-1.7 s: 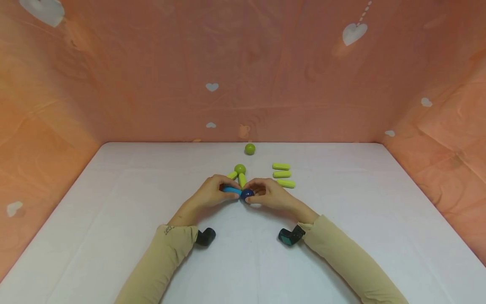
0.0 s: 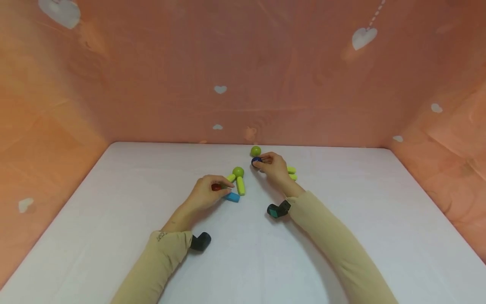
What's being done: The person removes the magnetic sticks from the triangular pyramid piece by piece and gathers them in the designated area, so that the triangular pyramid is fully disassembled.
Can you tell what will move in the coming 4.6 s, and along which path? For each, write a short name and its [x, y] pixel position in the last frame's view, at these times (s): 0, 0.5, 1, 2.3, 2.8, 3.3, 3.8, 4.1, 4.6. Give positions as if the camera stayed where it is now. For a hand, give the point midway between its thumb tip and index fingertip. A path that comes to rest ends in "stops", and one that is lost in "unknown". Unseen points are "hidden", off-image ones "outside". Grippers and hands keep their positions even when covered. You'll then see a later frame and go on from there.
yellow-green magnetic stick: [241, 186] [241, 186] [239, 186] [240, 187] [241, 185] [243, 185] [252, 194] [263, 194] [286, 196]
left hand: [229, 190] [224, 184] [222, 182] [234, 169] stops
right hand: [254, 160] [253, 159] [254, 159] [249, 170] [240, 185] [241, 187] [252, 195] [262, 195] [284, 197]

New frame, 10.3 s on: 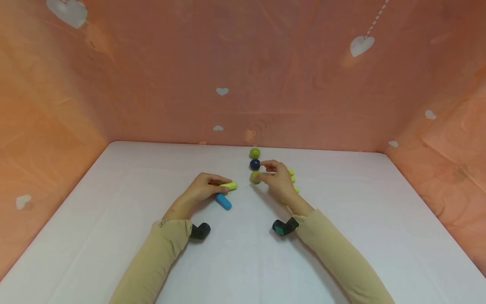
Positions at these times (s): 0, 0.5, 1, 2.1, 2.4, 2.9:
yellow-green magnetic stick: [228, 186] [227, 189] [226, 189] [232, 190] [246, 193] [262, 196]
left hand: [226, 186] [222, 187] [213, 186] stops
right hand: [255, 171] [248, 177] [232, 184] [229, 191] [241, 194] [254, 197]

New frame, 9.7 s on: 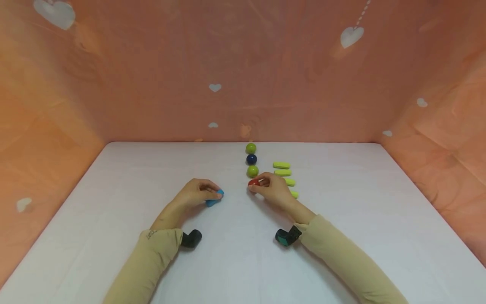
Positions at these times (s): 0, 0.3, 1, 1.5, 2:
blue magnetic stick: [215, 198] [215, 198] [215, 198] [229, 202] [234, 204]
left hand: [217, 194] [217, 194] [217, 193] [228, 193] [228, 197]
right hand: [248, 185] [250, 184] [251, 183] [253, 184] [241, 200]

